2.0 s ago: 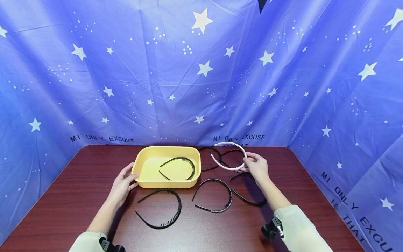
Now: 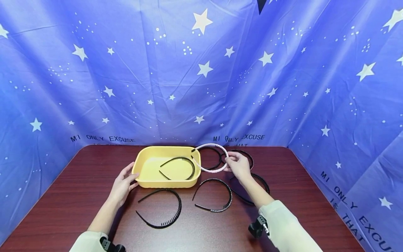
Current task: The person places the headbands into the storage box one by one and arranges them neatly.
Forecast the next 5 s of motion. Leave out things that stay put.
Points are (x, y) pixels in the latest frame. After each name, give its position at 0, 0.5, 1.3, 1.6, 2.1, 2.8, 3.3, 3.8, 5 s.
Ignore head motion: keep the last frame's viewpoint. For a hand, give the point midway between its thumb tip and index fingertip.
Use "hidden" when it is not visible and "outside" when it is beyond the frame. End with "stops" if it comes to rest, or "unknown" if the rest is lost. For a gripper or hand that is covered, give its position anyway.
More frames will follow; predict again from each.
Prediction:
pale pink headband: (211, 157) (204, 158) (193, 160) (189, 162) (185, 163) (181, 164) (179, 165) stops
right hand: (229, 157) (222, 157) (211, 158) (208, 159) (203, 160) (200, 159) (196, 159) (195, 160) (194, 162)

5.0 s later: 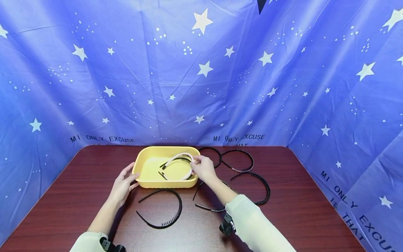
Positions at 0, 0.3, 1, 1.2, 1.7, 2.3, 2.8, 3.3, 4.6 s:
right hand: (194, 162) (193, 163) (193, 165) (192, 165) (192, 161) (199, 159) (206, 160) (215, 161) (241, 164)

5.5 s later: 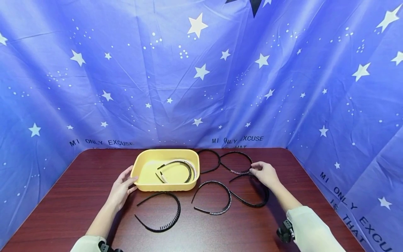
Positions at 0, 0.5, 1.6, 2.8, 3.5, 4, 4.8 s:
black toothed headband: (249, 190) (249, 190) (250, 190) (252, 189) (253, 185) (252, 182) (248, 179)
right hand: (255, 169) (260, 173) (263, 179) (266, 179) (269, 176) (268, 174) (265, 171)

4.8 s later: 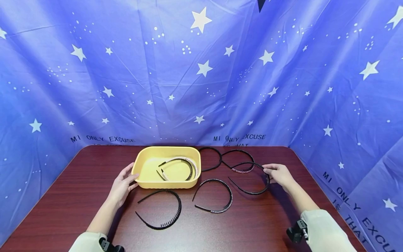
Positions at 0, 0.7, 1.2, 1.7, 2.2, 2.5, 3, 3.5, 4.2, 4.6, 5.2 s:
black toothed headband: (250, 178) (245, 176) (243, 175) (241, 173) (240, 172) (240, 172) (238, 170) (236, 169) (232, 169) (230, 168) (225, 168)
right hand: (267, 170) (262, 167) (259, 166) (258, 165) (258, 164) (257, 163) (256, 162) (252, 161) (249, 160) (247, 159) (242, 159)

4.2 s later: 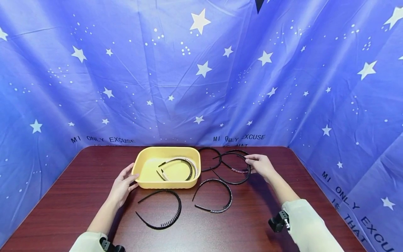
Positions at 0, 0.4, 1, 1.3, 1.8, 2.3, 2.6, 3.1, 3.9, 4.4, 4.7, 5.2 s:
black toothed headband: (232, 169) (229, 168) (225, 168) (223, 167) (218, 166) (211, 165) (207, 164) (202, 164) (193, 164) (189, 164) (187, 164) (184, 164)
right hand: (249, 160) (247, 159) (242, 159) (240, 158) (235, 156) (229, 155) (225, 155) (219, 154) (210, 155) (205, 155) (204, 154) (201, 154)

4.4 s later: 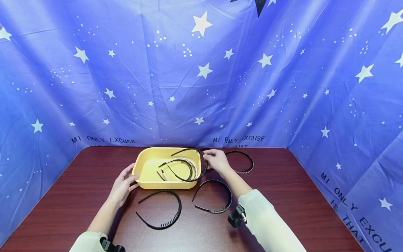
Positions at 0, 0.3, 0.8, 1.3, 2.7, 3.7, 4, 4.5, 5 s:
black toothed headband: (189, 165) (188, 164) (185, 164) (182, 165) (180, 166) stops
right hand: (205, 155) (204, 155) (201, 154) (198, 154) (195, 156) stops

